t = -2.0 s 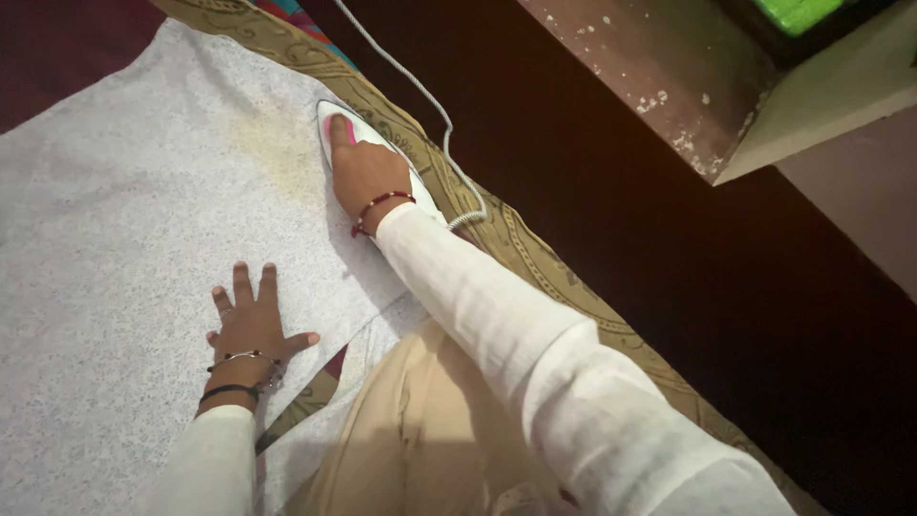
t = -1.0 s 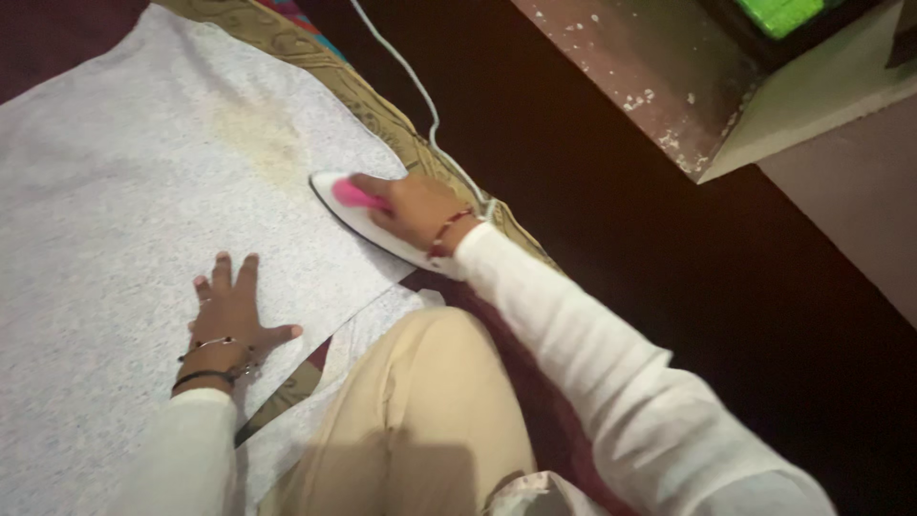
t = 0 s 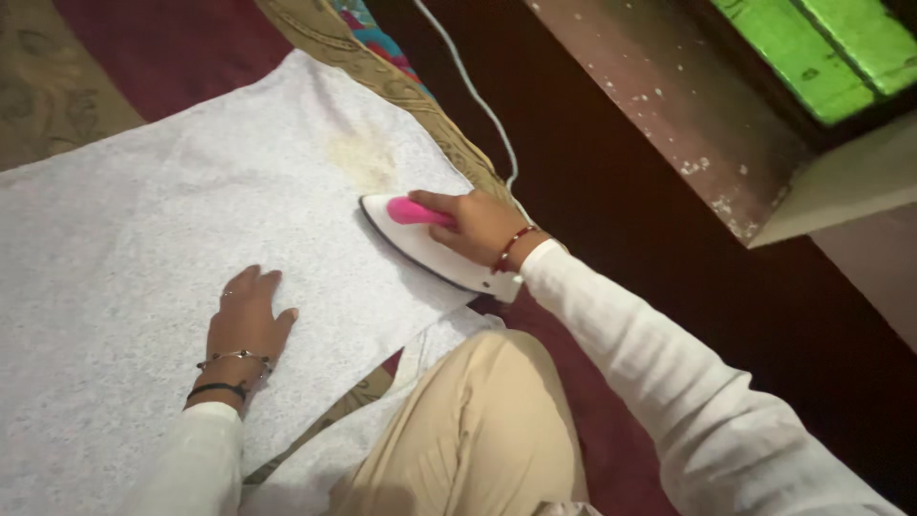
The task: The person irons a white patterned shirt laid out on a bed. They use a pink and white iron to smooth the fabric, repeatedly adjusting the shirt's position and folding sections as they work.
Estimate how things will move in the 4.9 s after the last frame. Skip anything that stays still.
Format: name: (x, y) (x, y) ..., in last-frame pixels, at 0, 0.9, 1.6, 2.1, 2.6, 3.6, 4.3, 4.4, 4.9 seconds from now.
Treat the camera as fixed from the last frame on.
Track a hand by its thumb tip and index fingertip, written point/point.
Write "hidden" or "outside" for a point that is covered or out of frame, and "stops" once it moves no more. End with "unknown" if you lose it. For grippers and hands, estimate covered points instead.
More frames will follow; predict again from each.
pink and white iron: (436, 247) (347, 248) (269, 212) (258, 245) (245, 242) (218, 300) (197, 338) (186, 308) (150, 339)
left hand: (294, 315)/(274, 273) (269, 350)/(217, 276) (269, 353)/(209, 275) (164, 346)/(108, 273) (120, 361)/(20, 275) (92, 374)/(2, 294) (63, 416)/outside (68, 421)/outside (34, 389)/outside
right hand: (436, 232)/(414, 196) (335, 222)/(324, 189) (244, 179)/(232, 148) (235, 219)/(223, 188) (225, 218)/(210, 183) (201, 277)/(182, 236) (180, 314)/(168, 268) (166, 277)/(159, 242) (124, 310)/(110, 274)

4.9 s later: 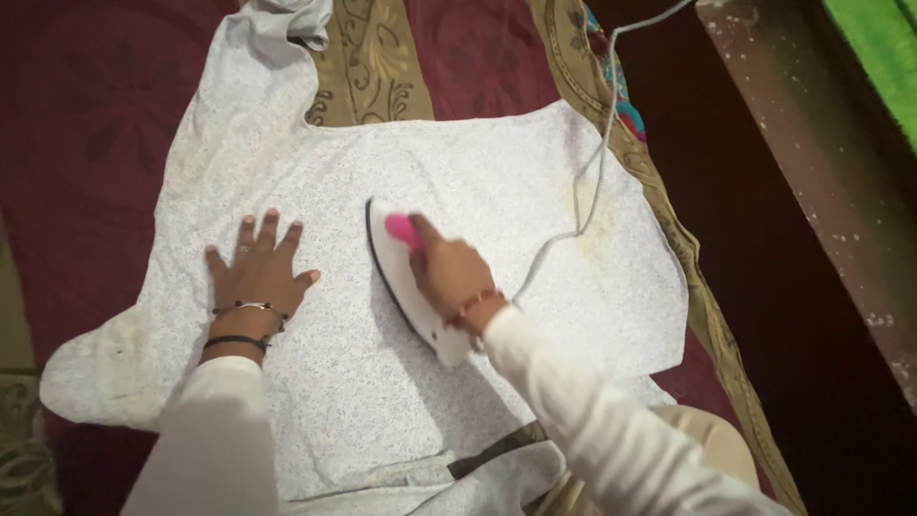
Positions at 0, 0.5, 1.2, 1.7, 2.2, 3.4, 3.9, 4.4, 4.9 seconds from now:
pink and white iron: (420, 278) (388, 203) (380, 237) (402, 246) (387, 227) (392, 246) (373, 210) (425, 270) (425, 209)
left hand: (316, 277)/(297, 224) (318, 286)/(275, 208) (297, 265)/(295, 220) (310, 176)/(324, 143) (312, 184)/(306, 135) (320, 270)/(286, 180) (316, 281)/(285, 180) (320, 279)/(293, 176) (322, 284)/(294, 181)
right hand: (420, 249)/(414, 218) (383, 166)/(381, 139) (372, 207)/(370, 175) (401, 222)/(405, 188) (381, 196)/(381, 162) (388, 222)/(381, 190) (365, 175)/(365, 143) (424, 248)/(418, 211) (423, 177)/(424, 146)

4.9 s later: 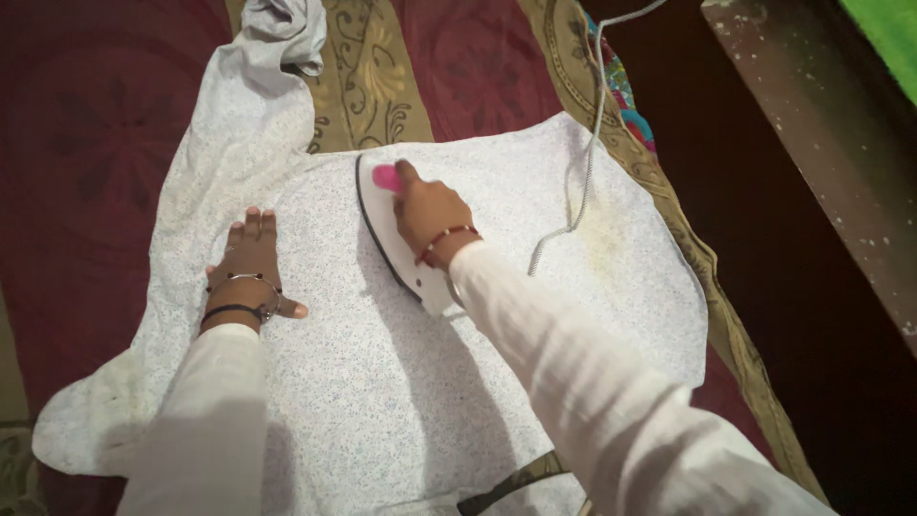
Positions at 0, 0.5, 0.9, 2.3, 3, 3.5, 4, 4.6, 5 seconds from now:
pink and white iron: (405, 231) (423, 233) (456, 262) (475, 197) (503, 212) (536, 258) (523, 185) (566, 217) (560, 187)
left hand: (305, 315)/(269, 209) (372, 287)/(331, 222) (383, 300)/(336, 224) (420, 290)/(404, 219) (415, 290)/(401, 220) (420, 284)/(402, 218) (460, 279)/(458, 213) (483, 256)/(484, 199) (486, 257)/(494, 199)
right hand: (401, 198)/(400, 165) (421, 199)/(425, 171) (456, 232)/(457, 198) (477, 162)/(485, 135) (505, 178)/(510, 154) (539, 226)/(541, 192) (527, 147)/(533, 126) (575, 187)/(579, 159) (570, 157)/(572, 130)

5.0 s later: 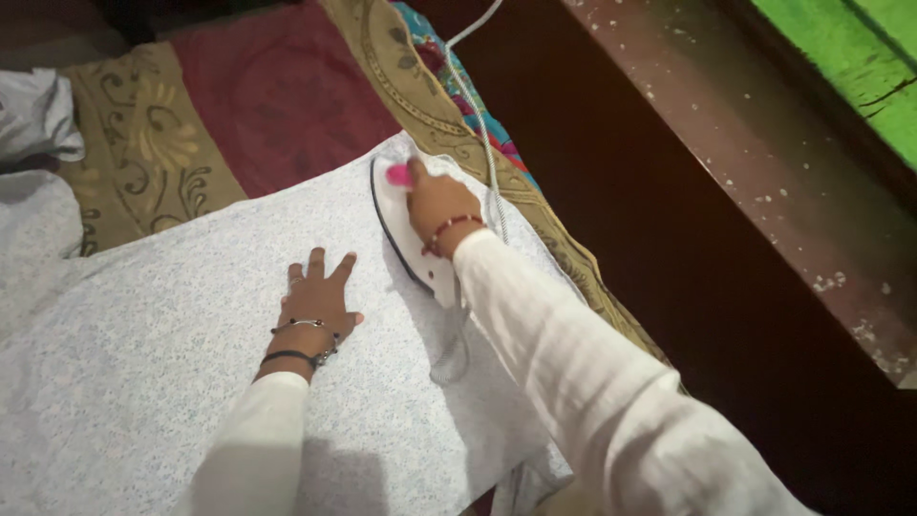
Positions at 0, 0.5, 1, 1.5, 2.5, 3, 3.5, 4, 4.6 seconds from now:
pink and white iron: (415, 226) (462, 258) (450, 216) (464, 210) (467, 214) (488, 247) (439, 333) (340, 415) (300, 476)
left hand: (358, 318)/(353, 252) (351, 301)/(352, 249) (343, 288)/(354, 252) (401, 286)/(391, 242) (392, 294)/(380, 244) (376, 346)/(372, 299) (320, 446)/(313, 389) outside/(204, 483) outside/(187, 496)
right hand: (415, 193)/(412, 163) (459, 231)/(456, 199) (453, 186)/(443, 164) (460, 188)/(454, 158) (469, 190)/(460, 160) (489, 229)/(482, 197) (437, 314)/(420, 270) (338, 394)/(323, 343) (292, 455)/(266, 407)

